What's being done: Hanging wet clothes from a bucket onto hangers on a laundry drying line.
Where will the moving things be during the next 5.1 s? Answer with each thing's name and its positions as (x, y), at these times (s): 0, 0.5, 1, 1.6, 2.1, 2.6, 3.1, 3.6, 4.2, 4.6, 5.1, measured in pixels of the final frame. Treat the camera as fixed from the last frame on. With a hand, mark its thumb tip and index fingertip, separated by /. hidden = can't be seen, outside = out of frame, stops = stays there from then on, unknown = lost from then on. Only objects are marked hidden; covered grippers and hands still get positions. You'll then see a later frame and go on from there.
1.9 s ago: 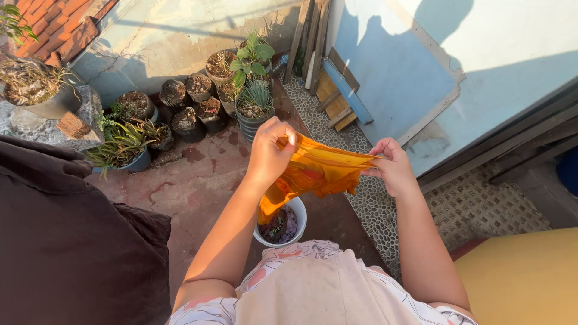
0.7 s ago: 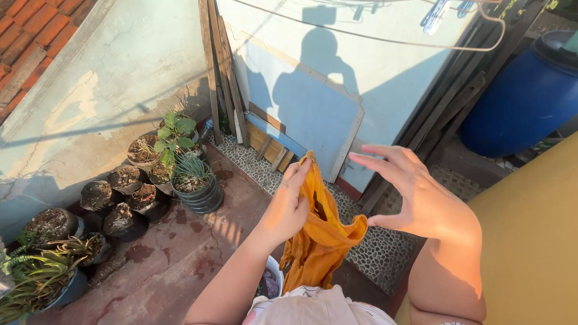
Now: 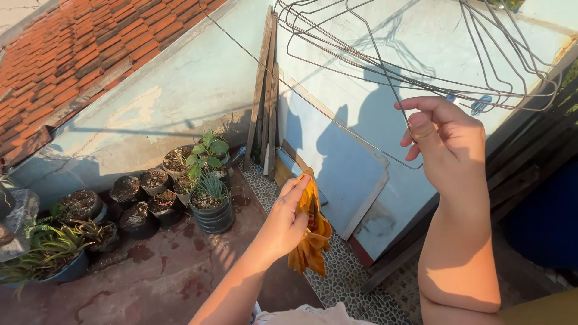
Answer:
orange shirt: (312, 230) (291, 250) (237, 256) (249, 236) (266, 276) (279, 261) (280, 266) (266, 285) (243, 299) outside outside
wire hanger: (330, 68) (352, 73) (342, 212) (307, 233) (303, 247) (303, 242) (296, 249) (252, 257) (237, 284) outside outside
left hand: (298, 214)/(308, 175) (286, 216)/(295, 178) (234, 211)/(236, 179) (236, 231)/(248, 194) (259, 245)/(275, 211) (281, 231)/(288, 216) (276, 244)/(281, 230) (233, 251)/(238, 239) (225, 291)/(230, 276) outside outside
right hand: (412, 111)/(400, 106) (416, 121)/(401, 126) (409, 238)/(398, 240) (374, 252)/(368, 252) (371, 260)/(365, 261) (355, 260)/(366, 257) (304, 259)/(300, 250) (337, 248)/(326, 236) (276, 272)/(281, 258) (216, 289)/(218, 283) (152, 296)/(152, 295)

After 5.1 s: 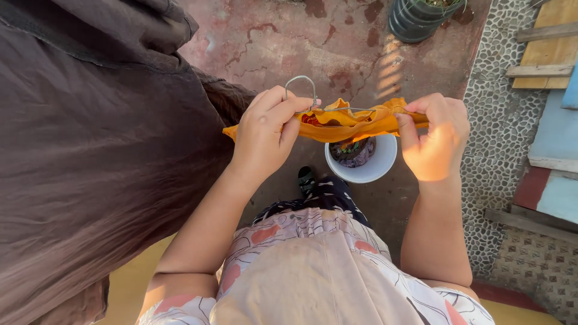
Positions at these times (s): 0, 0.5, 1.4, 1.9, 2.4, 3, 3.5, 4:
orange shirt: (336, 125) (354, 35) outside outside outside outside outside outside
wire hanger: (321, 112) outside outside outside outside outside outside outside
left hand: (294, 116)/(312, 100) (277, 0)/outside outside outside outside outside outside outside
right hand: (405, 115)/(411, 116) (421, 5)/(433, 6) outside outside outside outside outside outside

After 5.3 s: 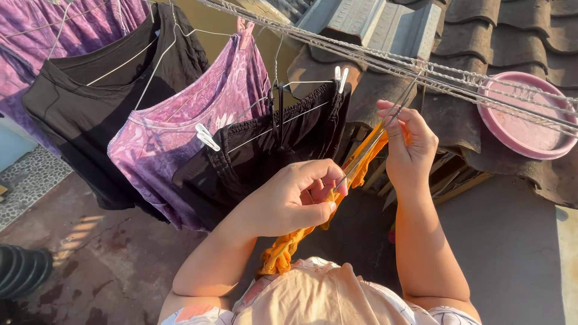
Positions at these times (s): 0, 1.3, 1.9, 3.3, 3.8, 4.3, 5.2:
orange shirt: (348, 181) (283, 320) hidden hidden hidden hidden hidden
left hand: (331, 210)/(339, 194) outside/(101, 324) (52, 313)/(41, 299) (80, 137)/(81, 130) (113, 109)/(113, 103) (150, 82)/(154, 78) (173, 123)/(177, 126)
right hand: (388, 116)/(384, 112) outside/(119, 312) (106, 295)/(90, 270) (123, 147)/(130, 136) (148, 118)/(154, 108) (171, 93)/(180, 85) (165, 143)/(171, 150)

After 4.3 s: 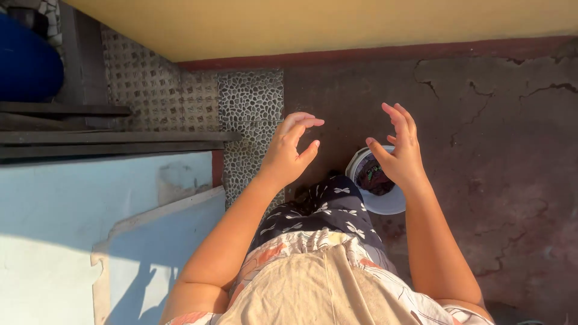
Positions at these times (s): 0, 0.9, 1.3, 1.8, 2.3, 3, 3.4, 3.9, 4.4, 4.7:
dusty red shirt with green print: (376, 178) (376, 178) (376, 178) (376, 178) (303, 180) (313, 200) (309, 240) (328, 297) outside outside
left hand: (318, 143)/(320, 123) (363, 184)/(376, 191) (363, 223)/(369, 231) (313, 193)/(316, 198) (309, 182)/(312, 185) (307, 183)/(317, 191) (318, 224)/(327, 222) (354, 268)/(356, 260) outside outside
right hand: (368, 142)/(384, 107) (346, 208)/(362, 220) (337, 234)/(343, 244) (299, 186)/(299, 192) (298, 174)/(292, 185) (301, 202)/(304, 202) (292, 251)/(294, 252) outside outside outside

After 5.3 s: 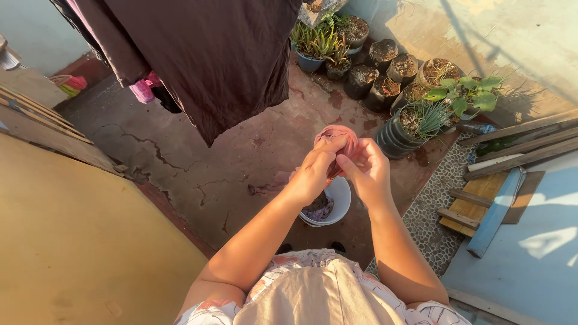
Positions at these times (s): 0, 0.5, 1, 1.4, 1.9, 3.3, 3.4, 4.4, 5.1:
dusty red shirt with green print: (332, 153) (341, 179) (354, 175) (351, 174) (352, 185) (349, 171) (350, 172) (358, 185) (365, 184)
left hand: (328, 150)/(347, 142) (310, 169)/(304, 152) (346, 164)/(351, 160) (336, 167)/(337, 160) (328, 182)/(318, 163) (317, 156)/(327, 156) (318, 160)/(321, 157) (326, 179)/(323, 182) (329, 166)/(338, 162)
right hand: (343, 156)/(347, 149) (398, 143)/(394, 139) (353, 174)/(377, 142) (363, 157)/(360, 156) (370, 162)/(368, 162) (362, 172)/(371, 157) (368, 166)/(366, 157) (359, 182)/(353, 170) (357, 209)/(354, 177)

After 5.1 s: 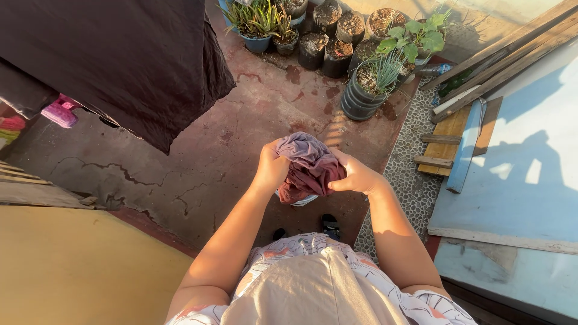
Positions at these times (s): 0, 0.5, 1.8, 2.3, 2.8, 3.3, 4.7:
dusty red shirt with green print: (308, 166) (314, 181) (313, 161) (304, 168) (306, 169) (311, 172) (355, 151)
left hand: (291, 149)/(299, 142) (309, 185)/(311, 172) (309, 166)/(306, 135) (282, 144)/(292, 140) (291, 154)/(295, 150) (300, 168)/(303, 162) (258, 163)/(258, 163)
right hand: (329, 184)/(318, 153) (330, 163)/(319, 157) (343, 143)/(339, 138) (322, 169)/(328, 157) (331, 161)/(325, 144) (339, 152)/(324, 146) (458, 113)/(459, 113)

